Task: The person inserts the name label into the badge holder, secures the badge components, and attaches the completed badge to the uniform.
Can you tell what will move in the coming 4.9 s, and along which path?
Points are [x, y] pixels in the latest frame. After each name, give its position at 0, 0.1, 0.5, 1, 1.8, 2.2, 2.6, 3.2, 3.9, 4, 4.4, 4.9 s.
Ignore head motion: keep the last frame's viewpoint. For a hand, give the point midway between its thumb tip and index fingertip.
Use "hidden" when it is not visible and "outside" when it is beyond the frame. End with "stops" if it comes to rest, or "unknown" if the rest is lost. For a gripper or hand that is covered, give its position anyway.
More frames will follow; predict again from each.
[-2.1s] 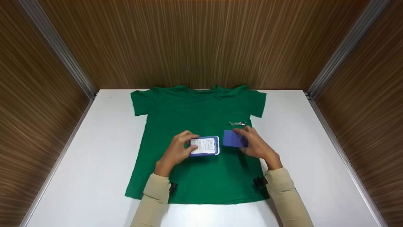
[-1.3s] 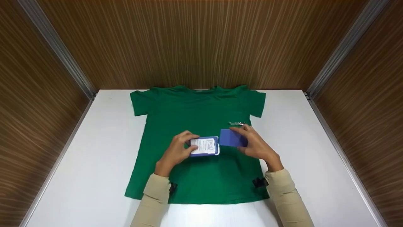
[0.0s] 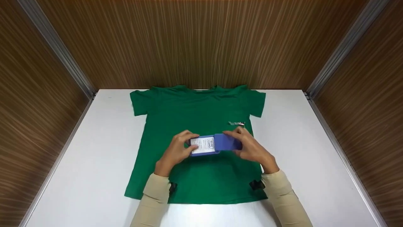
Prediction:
blue badge back cover: [228, 142] [227, 142] [227, 143] [227, 143] [226, 143] [223, 145] [222, 145] [219, 147] [217, 147] [217, 147] [217, 143] [215, 142]
right hand: [231, 140] [230, 141] [229, 142] [229, 141] [228, 142] [226, 143] [224, 142] [222, 143] [219, 144] [220, 143] [228, 131] [230, 134]

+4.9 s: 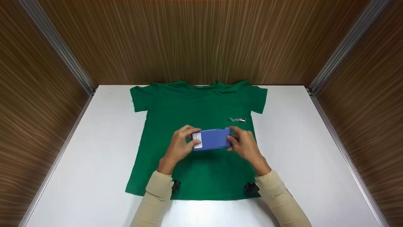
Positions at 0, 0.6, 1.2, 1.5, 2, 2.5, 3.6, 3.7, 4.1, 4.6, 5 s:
blue badge back cover: [216, 139] [214, 140] [214, 142] [213, 142] [212, 143] [211, 143] [210, 143] [210, 142] [210, 143] [207, 142] [206, 142]
left hand: [205, 133] [208, 135] [209, 137] [210, 138] [209, 138] [209, 138] [214, 144] [214, 144] [213, 144] [210, 143] [208, 144]
right hand: [231, 131] [228, 132] [226, 136] [226, 138] [227, 138] [226, 138] [223, 134] [223, 134] [224, 134] [230, 131] [241, 126]

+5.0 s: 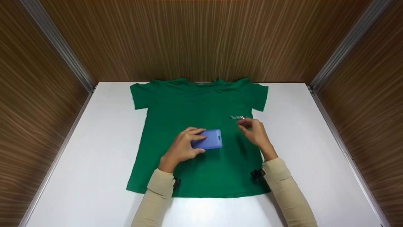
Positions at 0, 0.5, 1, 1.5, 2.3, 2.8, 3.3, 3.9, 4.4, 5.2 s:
metal badge clip with clear strap: [239, 117] [239, 118] [238, 118] [238, 119] [239, 123] [238, 127] [237, 130] [236, 134] [236, 135] [233, 137]
right hand: [242, 124] [245, 117] [244, 116] [243, 117] [243, 120] [243, 125] [243, 129] [241, 132] [240, 134] [238, 135]

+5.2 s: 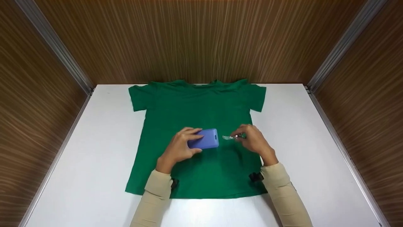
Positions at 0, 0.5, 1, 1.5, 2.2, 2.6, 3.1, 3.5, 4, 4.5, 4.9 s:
blue badge holder with name label: [204, 139] [205, 139] [205, 138] [206, 138] [206, 140] [207, 141] [209, 145] [211, 146] [212, 145] [210, 150] [212, 151]
blue badge back cover: [204, 139] [205, 139] [205, 138] [206, 138] [206, 140] [207, 141] [209, 145] [211, 146] [212, 145] [210, 150] [212, 151]
metal badge clip with clear strap: [231, 137] [226, 137] [224, 137] [223, 136] [221, 137] [219, 137] [219, 139] [218, 139] [217, 140] stops
right hand: [236, 136] [232, 137] [230, 137] [229, 136] [227, 137] [226, 137] [225, 138] [225, 138] [224, 139] stops

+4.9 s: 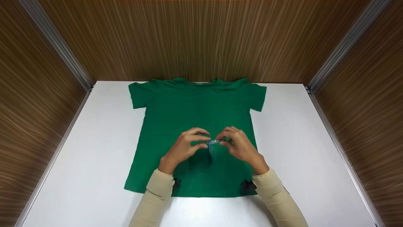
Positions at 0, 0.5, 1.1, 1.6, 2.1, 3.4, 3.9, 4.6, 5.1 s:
blue badge holder with name label: [212, 150] [209, 151] [208, 151] [207, 151] [204, 147] stops
blue badge back cover: [212, 150] [209, 151] [208, 151] [207, 151] [204, 147] stops
right hand: [221, 140] [219, 143] [218, 144] [217, 144] [217, 142] [214, 142] stops

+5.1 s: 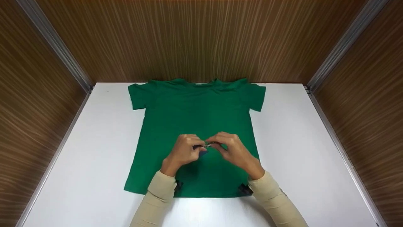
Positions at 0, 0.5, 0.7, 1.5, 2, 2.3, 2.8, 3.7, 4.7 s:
blue badge holder with name label: [201, 149] [202, 147] [201, 147] [203, 148] [204, 149] [205, 150] [210, 155] [215, 159] [210, 157]
left hand: [209, 145] [212, 145] [212, 145] [214, 141] [213, 140] [214, 141] [218, 143] [219, 140] [218, 139]
right hand: [212, 143] [214, 142] [215, 142] [214, 142] [215, 141] [216, 141] [220, 137] stops

